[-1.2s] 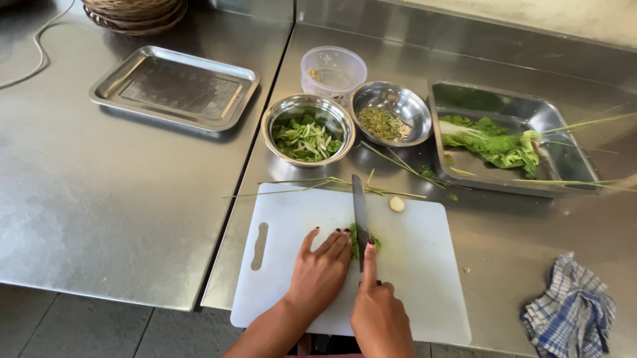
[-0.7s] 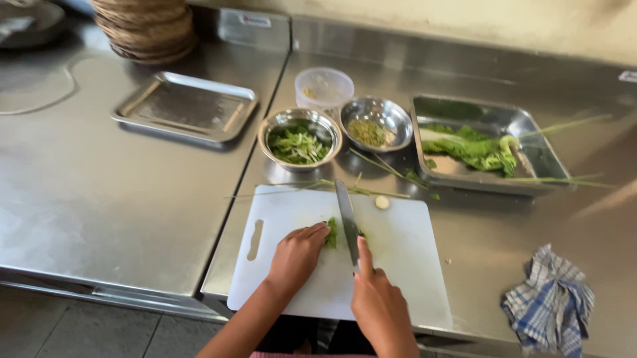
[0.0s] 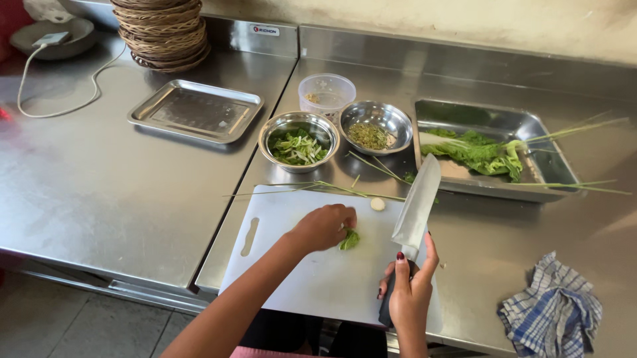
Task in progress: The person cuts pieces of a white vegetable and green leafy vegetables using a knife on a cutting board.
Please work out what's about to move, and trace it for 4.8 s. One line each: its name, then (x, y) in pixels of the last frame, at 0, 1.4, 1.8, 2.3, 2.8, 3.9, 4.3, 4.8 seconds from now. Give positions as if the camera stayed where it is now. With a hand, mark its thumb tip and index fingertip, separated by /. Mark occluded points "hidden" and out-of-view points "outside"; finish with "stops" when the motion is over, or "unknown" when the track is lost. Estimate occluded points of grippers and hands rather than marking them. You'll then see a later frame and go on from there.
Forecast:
kitchen knife with black handle: (409, 239) (361, 230) (388, 261) (414, 215) (415, 226) (415, 224) (372, 245) (362, 244)
small bunch of cut green leaves: (348, 240) (352, 230) (349, 231) (365, 224) hidden hidden hidden hidden
bunch of green leaf pieces with pale stems: hidden (304, 222) (304, 222) (304, 222) (304, 222) (347, 223) (340, 226) (340, 225)
left hand: (342, 232)/(351, 227) (340, 258)/(343, 233) (333, 250)/(338, 226) (367, 231)/(366, 220) (321, 148)/(323, 142) (338, 228)/(335, 214) (335, 242)/(330, 225) (327, 234)/(336, 227)
right hand: (400, 260)/(423, 235) (362, 270)/(373, 234) (385, 285)/(417, 248) (403, 235)/(423, 214) (405, 246)/(425, 225) (406, 241)/(425, 220) (382, 274)/(379, 227) (374, 276)/(372, 237)

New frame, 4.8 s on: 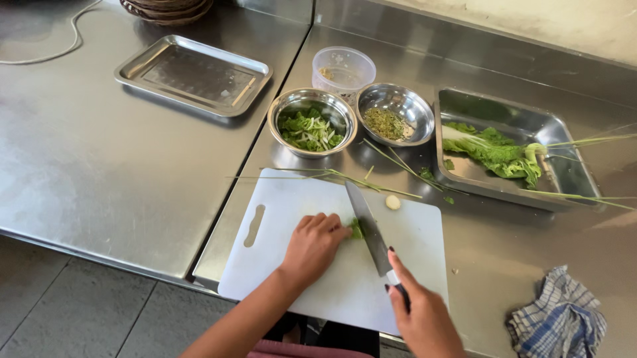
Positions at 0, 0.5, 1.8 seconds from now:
kitchen knife with black handle: (378, 253) (378, 255) (392, 272)
bunch of green leaf pieces with pale stems: (355, 230) (341, 240) (357, 242)
left hand: (338, 237)/(349, 231) (324, 244)/(337, 231) (315, 244)/(315, 242)
right hand: (388, 289)/(390, 247) (384, 291)/(391, 252) (395, 292)/(400, 255)

